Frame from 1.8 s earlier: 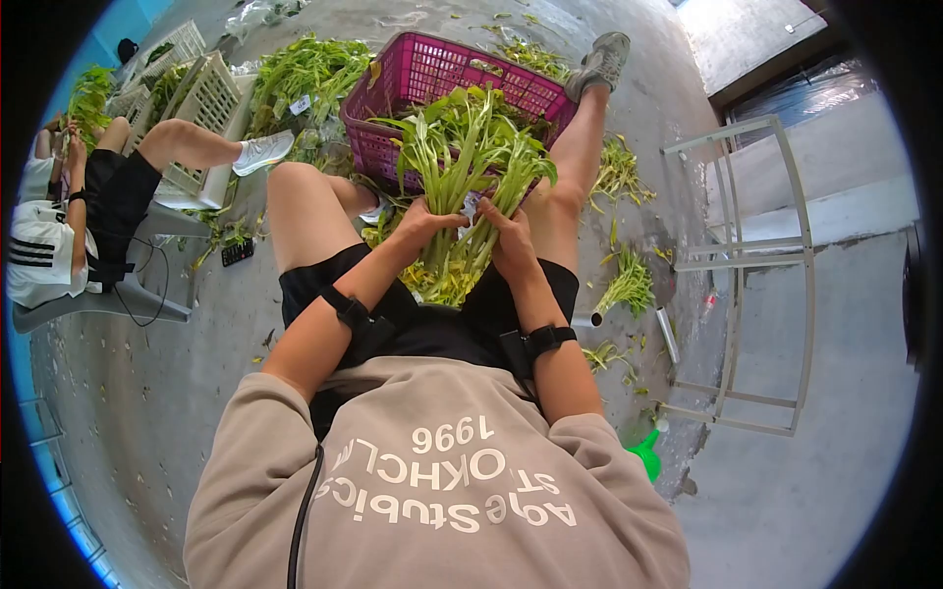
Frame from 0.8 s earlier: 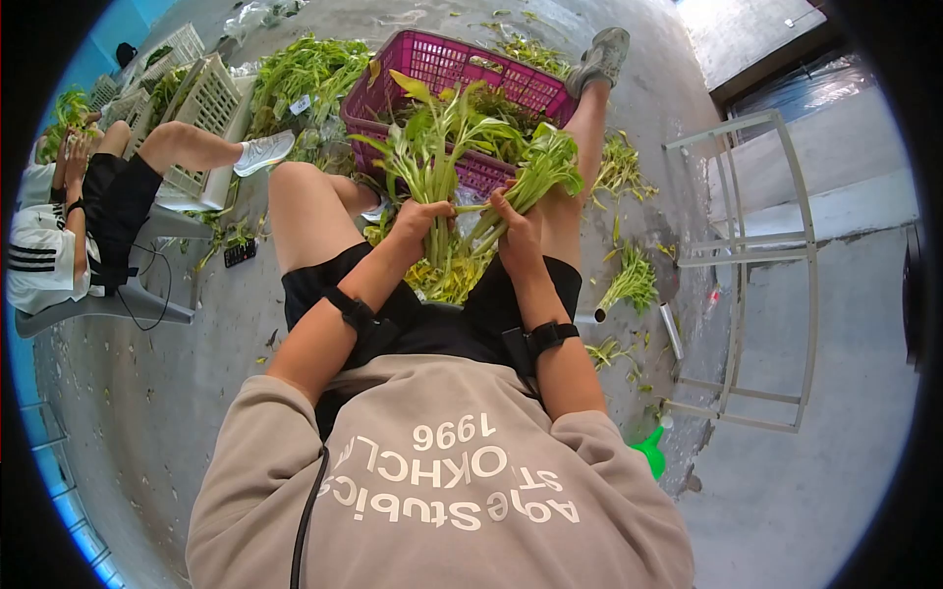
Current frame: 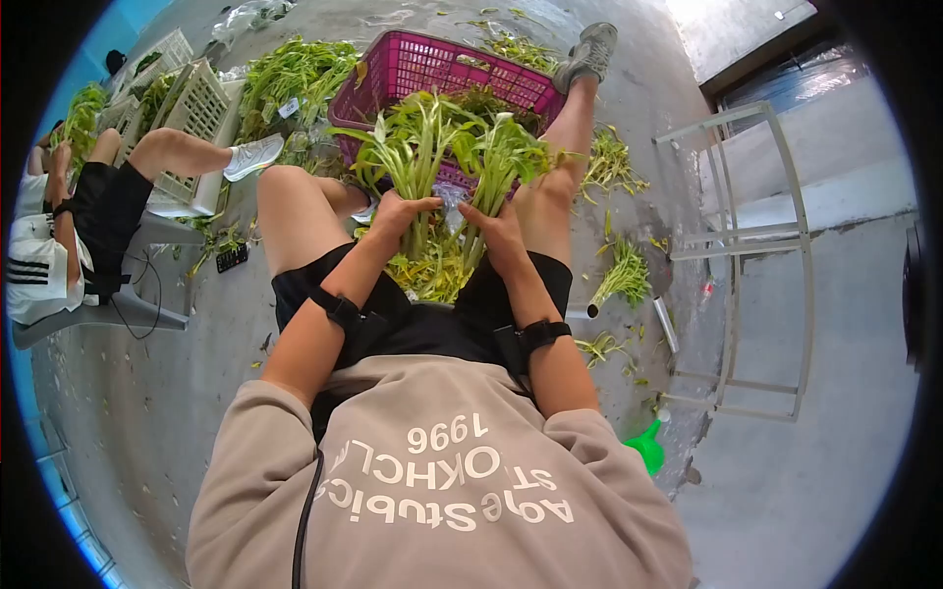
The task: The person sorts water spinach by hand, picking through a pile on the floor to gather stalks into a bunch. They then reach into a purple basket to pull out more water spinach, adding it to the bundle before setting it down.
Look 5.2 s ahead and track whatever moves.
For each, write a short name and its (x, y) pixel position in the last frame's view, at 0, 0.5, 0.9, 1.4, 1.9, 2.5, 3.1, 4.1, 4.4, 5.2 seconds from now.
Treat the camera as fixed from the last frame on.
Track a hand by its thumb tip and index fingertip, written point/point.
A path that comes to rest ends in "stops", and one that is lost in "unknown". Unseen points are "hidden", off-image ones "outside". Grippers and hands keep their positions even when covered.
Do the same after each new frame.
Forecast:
large bunch of water spinach: (413, 159) (435, 162) (440, 164) (365, 143) (459, 159) (456, 155) (461, 151) (456, 148) (433, 144) (417, 152)
small bunch of water spinach: (498, 174) (490, 172) (489, 175) (501, 185) (499, 175) (492, 173) (500, 167) (497, 168) (500, 169) (549, 174)
left hand: (439, 201)/(433, 198) (461, 212)/(460, 193) (453, 210)/(455, 203) (403, 168)/(407, 159) (462, 230)/(466, 202) (461, 236)/(465, 192) (451, 226)/(448, 172) (447, 232)/(454, 213) (438, 218)/(442, 209) (447, 210)/(451, 204)
right hand: (464, 205)/(473, 199) (466, 198)/(458, 195) (461, 203)/(457, 202) (477, 197)/(477, 195) (469, 203)/(471, 193) (452, 209)/(457, 191) (448, 209)/(465, 182) (443, 214)/(448, 190) (469, 202)/(468, 188) (522, 186)/(523, 176)

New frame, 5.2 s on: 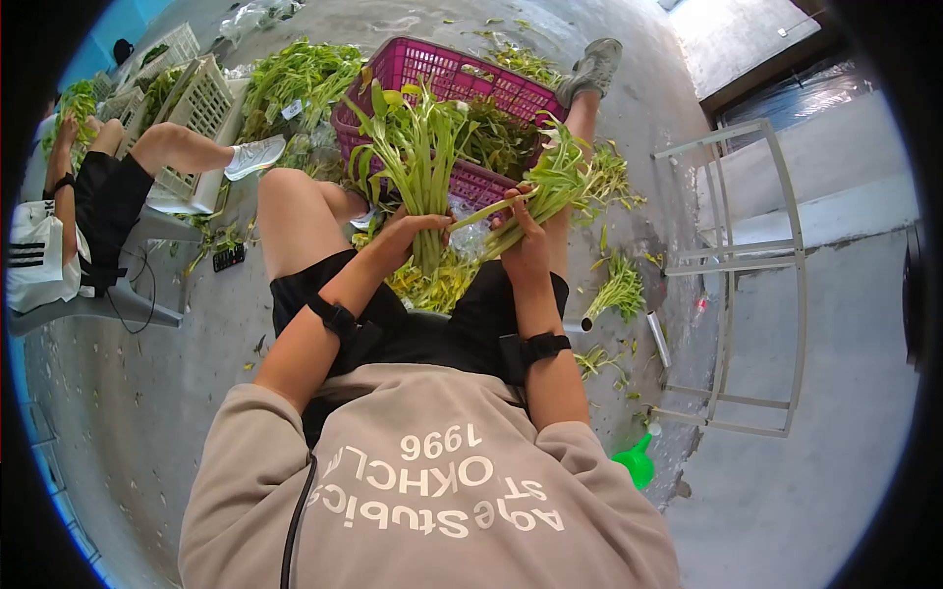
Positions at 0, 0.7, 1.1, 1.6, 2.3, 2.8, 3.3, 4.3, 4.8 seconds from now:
large bunch of water spinach: (420, 162) (416, 155) (405, 157) (377, 167) (429, 170) (410, 164) (337, 151) (449, 173) (400, 152)
small bunch of water spinach: (550, 188) (530, 191) (528, 192) (560, 186) (493, 192) (497, 189) (493, 192) (513, 186) (483, 174)
left hand: (447, 221)/(451, 214) (445, 222)/(445, 211) (445, 217)/(447, 207) (425, 209)/(424, 207) (459, 228)/(462, 209) (451, 216)/(456, 208) (403, 173)/(395, 174) (474, 260)/(477, 223) (444, 210)/(446, 198)
right hand: (522, 200)/(524, 190) (491, 205)/(492, 195) (497, 203)/(497, 196) (495, 207)/(502, 197) (460, 218)/(458, 218) (466, 211)/(462, 209) (471, 211)/(468, 221) (484, 195)/(485, 192) (474, 200)/(466, 217)

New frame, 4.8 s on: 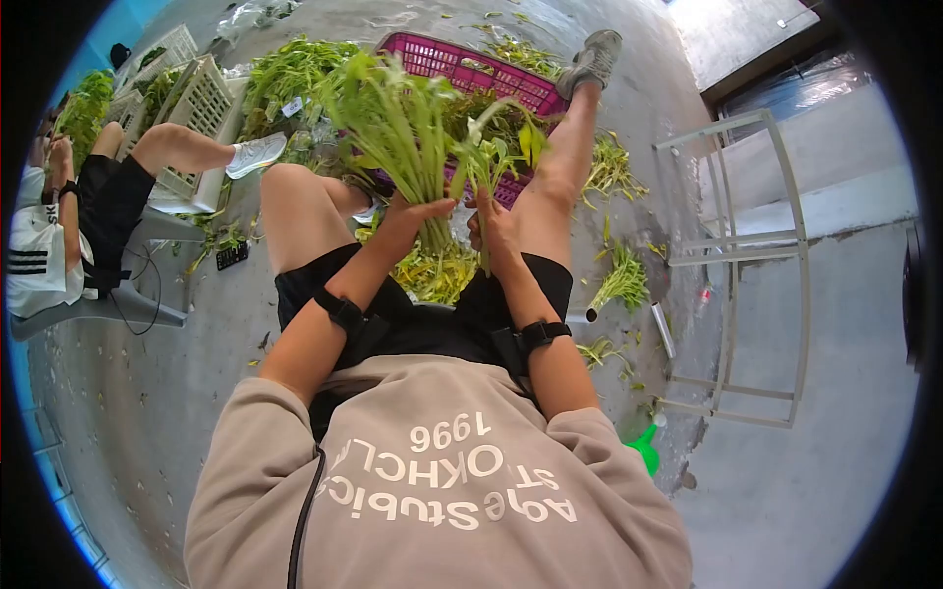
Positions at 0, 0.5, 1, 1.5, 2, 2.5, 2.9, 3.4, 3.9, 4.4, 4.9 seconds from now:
large bunch of water spinach: (402, 144) (435, 157) (424, 164) (408, 163) (411, 164) (404, 161) (431, 192) (417, 153) (415, 169) (416, 166) (404, 161)
small bunch of water spinach: (486, 165) (504, 175) (519, 171) (530, 169) (531, 171) (528, 173) (517, 169) (524, 179) (495, 178) (479, 183) (483, 185)
left hand: (448, 202)/(450, 189) (458, 222)/(465, 201) (452, 213)/(455, 207) (447, 208)/(452, 203) (453, 209)/(455, 206) (448, 207)/(454, 208) (441, 221)/(447, 226) (440, 228)/(434, 219) (449, 220)/(444, 207) (450, 200)/(453, 196) (444, 194)/(446, 189)
right hand: (478, 191)/(470, 209) (476, 200)/(476, 205) (482, 196)/(481, 194) (480, 198)/(477, 191) (482, 197)/(478, 192) (478, 199)/(476, 195) (468, 212)/(466, 207) (483, 195)/(488, 189) (471, 204)/(471, 200) (453, 215)/(452, 217) (461, 208)/(461, 217)

